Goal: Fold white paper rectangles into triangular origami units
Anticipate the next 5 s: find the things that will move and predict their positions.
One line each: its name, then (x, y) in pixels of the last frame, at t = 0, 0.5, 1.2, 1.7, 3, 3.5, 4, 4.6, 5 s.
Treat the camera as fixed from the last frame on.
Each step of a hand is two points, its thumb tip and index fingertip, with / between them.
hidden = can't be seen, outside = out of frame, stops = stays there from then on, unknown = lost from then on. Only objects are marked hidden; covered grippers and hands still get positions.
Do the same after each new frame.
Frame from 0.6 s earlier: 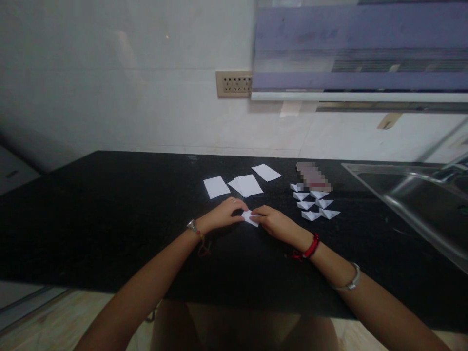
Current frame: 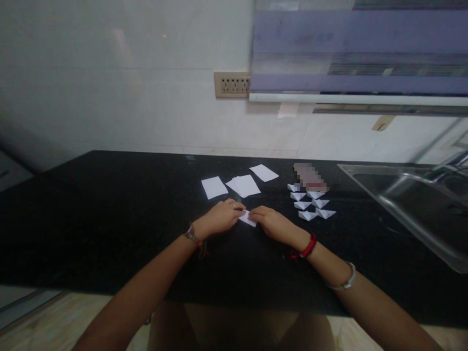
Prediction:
left hand: (241, 216)/(247, 216) (238, 218)/(248, 217) (236, 218)/(247, 218) (236, 218)/(247, 217) (236, 215)/(246, 214) (233, 208)/(241, 206) (245, 215)/(240, 215) (245, 216)/(248, 216) (244, 218)/(253, 218)
right hand: (261, 221)/(247, 221) (258, 218)/(246, 216) (266, 219)/(254, 221) (268, 219)/(263, 223) (265, 222)/(256, 224) (252, 226)/(253, 220) (257, 216)/(253, 217) (257, 218)/(254, 216) (259, 217)/(255, 211)

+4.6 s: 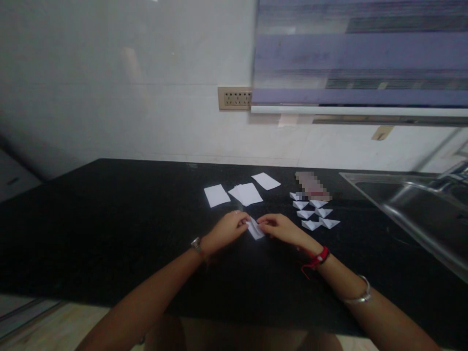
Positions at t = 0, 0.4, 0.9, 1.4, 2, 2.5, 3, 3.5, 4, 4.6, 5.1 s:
right hand: (260, 227)/(257, 224) (262, 225)/(258, 220) (265, 223)/(263, 219) (264, 225)/(259, 226) (262, 228)/(261, 229) (260, 228)/(259, 228) (268, 229)/(259, 229) (267, 230)/(263, 232) (267, 230)/(260, 227) (280, 232)/(276, 236) (263, 227)/(259, 227)

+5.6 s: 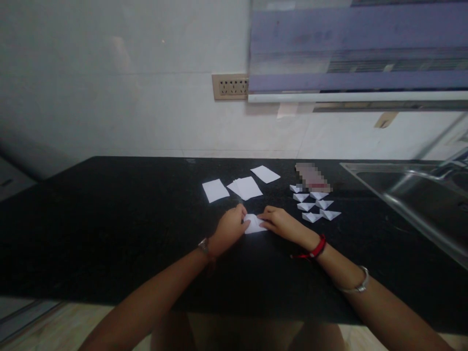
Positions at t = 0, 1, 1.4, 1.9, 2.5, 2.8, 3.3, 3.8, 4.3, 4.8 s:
left hand: (248, 220)/(246, 216) (250, 223)/(256, 221) (254, 225)/(258, 225) (254, 226)/(258, 227) (253, 227)/(257, 229) (254, 227)/(259, 226) (253, 229)/(255, 232) (251, 230)/(259, 233) (249, 233)/(248, 234) (254, 230)/(252, 231)
right hand: (261, 224)/(259, 224) (261, 224)/(256, 222) (262, 224)/(256, 221) (262, 224)/(254, 216) (262, 224)/(255, 221) (263, 224)/(256, 221) (262, 225)/(258, 224) (262, 224)/(256, 222) (265, 229)/(256, 220) (267, 237)/(265, 230)

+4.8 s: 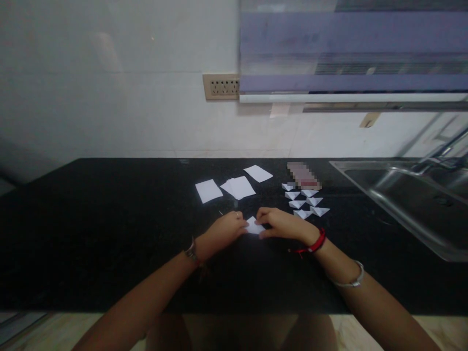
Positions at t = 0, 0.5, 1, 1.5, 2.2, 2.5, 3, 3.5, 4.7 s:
small folded white paper: (253, 226) (253, 226) (253, 226) (255, 224) (254, 224) (252, 226) (249, 225) (247, 218) (248, 232)
left hand: (247, 229)/(246, 230) (249, 229)/(248, 228) (245, 224)/(249, 223) (245, 233)/(249, 232) (241, 234)/(250, 233) (236, 232)/(243, 234) (232, 232)/(241, 232) (241, 227)/(241, 220) (237, 229)/(236, 231)
right hand: (260, 236)/(258, 229) (260, 225)/(258, 229) (259, 220)/(257, 224) (259, 221)/(255, 225) (271, 223)/(263, 231) (275, 222)/(271, 230) (259, 225)/(260, 230) (258, 222)/(254, 221) (261, 229)/(256, 234)

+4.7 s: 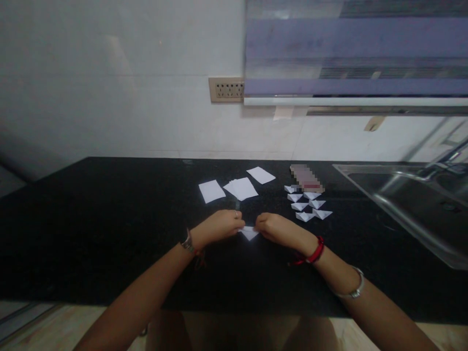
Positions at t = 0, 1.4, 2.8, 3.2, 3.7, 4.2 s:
small folded white paper: (249, 232) (249, 232) (246, 218) (247, 217) (249, 216) (244, 213)
left hand: (239, 229)/(238, 231) (231, 235)/(245, 232) (248, 214)/(242, 210) (247, 214)/(239, 207) (249, 217)/(243, 210) (246, 218)/(242, 210)
right hand: (262, 229)/(257, 235) (255, 229)/(253, 224) (251, 221)/(246, 218) stops

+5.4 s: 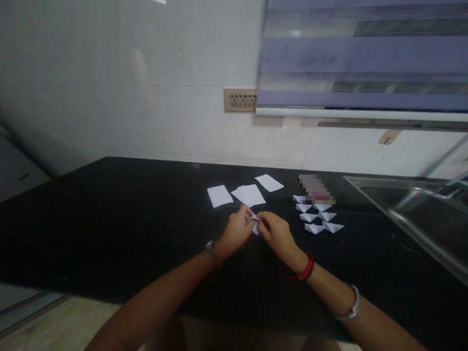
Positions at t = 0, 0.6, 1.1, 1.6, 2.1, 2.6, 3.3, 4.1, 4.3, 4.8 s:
small folded white paper: (254, 222) (255, 220) (251, 218) (248, 218) (263, 217) (258, 221) stops
left hand: (253, 220)/(254, 218) (251, 219)/(253, 212) (250, 218)/(250, 210) (250, 220)/(251, 212) (258, 215)/(262, 213) (256, 213)/(255, 217) (257, 217)/(254, 214) (255, 221)/(258, 222) (254, 222)/(255, 225) (256, 224)/(256, 229)
right hand: (261, 222)/(255, 221) (264, 222)/(256, 220) (262, 223)/(253, 219) (259, 227)/(249, 220) (272, 222)/(261, 218) (269, 225)/(259, 222) (269, 219)/(261, 217) (263, 221)/(260, 221) (260, 225)/(259, 222) (259, 228)/(258, 227)

